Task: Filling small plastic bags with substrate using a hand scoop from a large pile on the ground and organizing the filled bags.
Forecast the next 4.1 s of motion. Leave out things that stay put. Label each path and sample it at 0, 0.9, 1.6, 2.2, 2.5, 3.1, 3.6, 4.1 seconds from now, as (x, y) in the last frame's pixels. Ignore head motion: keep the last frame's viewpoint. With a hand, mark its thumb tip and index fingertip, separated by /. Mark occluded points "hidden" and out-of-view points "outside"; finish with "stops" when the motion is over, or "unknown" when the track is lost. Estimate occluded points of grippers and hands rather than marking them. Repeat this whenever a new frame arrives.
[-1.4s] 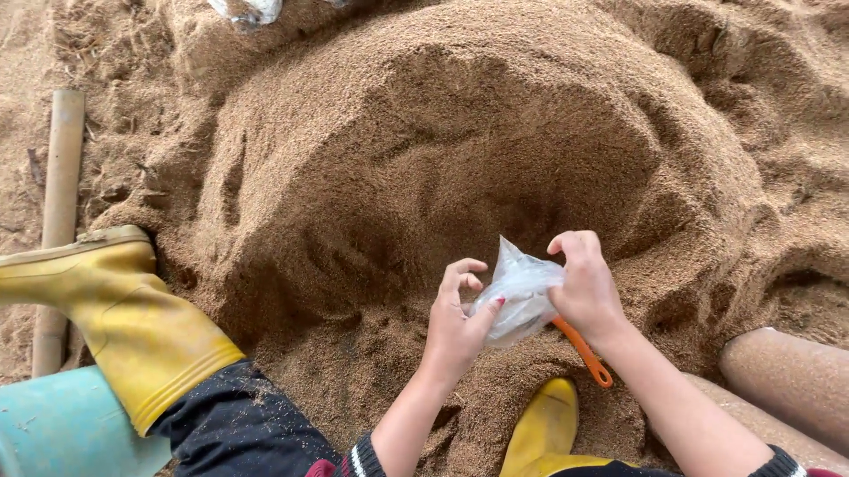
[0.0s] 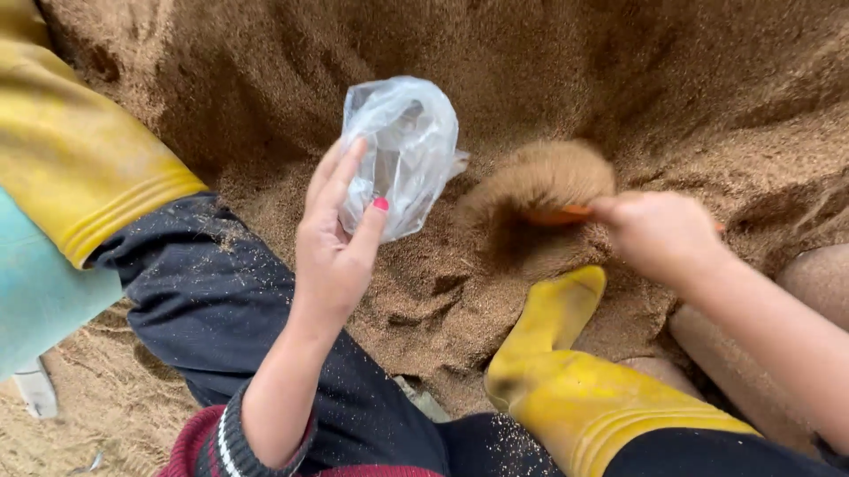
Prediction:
small clear plastic bag: (401, 156) (388, 153) (435, 168) (478, 193) (486, 218) (565, 210) (605, 148) (611, 154)
orange plastic hand scoop: (578, 211) (514, 188) (749, 109) (601, 221) (733, 171) (690, 166) (704, 158) (642, 177)
left hand: (379, 210)/(365, 138) (380, 208)/(357, 132) (418, 224)/(400, 150) (451, 241)/(444, 169) (466, 261)/(464, 195) (519, 246)/(561, 153) (586, 196)/(580, 87) (576, 198)/(597, 91)
right hand: (612, 216)/(606, 217) (557, 197)/(541, 191) (787, 138)/(758, 124) (657, 214)/(628, 209) (738, 193)/(727, 180) (681, 175)/(698, 159) (691, 185)/(705, 154) (629, 224)/(628, 224)

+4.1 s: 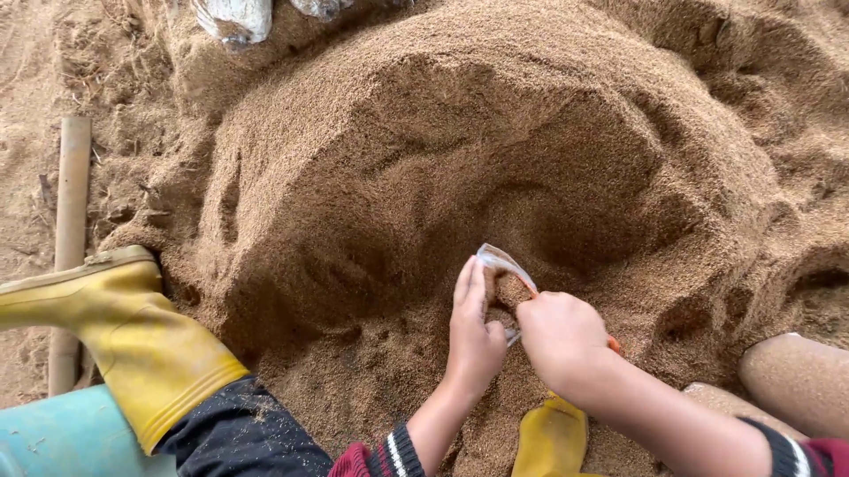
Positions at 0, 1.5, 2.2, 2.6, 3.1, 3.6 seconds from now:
small clear plastic bag: (504, 291) (498, 292) (473, 292) (479, 287) (484, 285) (498, 301)
orange plastic hand scoop: (541, 299) (557, 253) (567, 284) (555, 248) (514, 266) (550, 262)
left hand: (494, 325)/(480, 257) (473, 310)/(468, 262) (459, 317)/(440, 269) (477, 309)/(447, 266) (471, 310)/(451, 266) (472, 328)/(466, 276)
right hand: (543, 335)/(546, 335) (558, 268)/(559, 249) (574, 292)/(577, 295) (554, 260)/(553, 251) (551, 291)/(544, 276) (551, 274)/(561, 281)

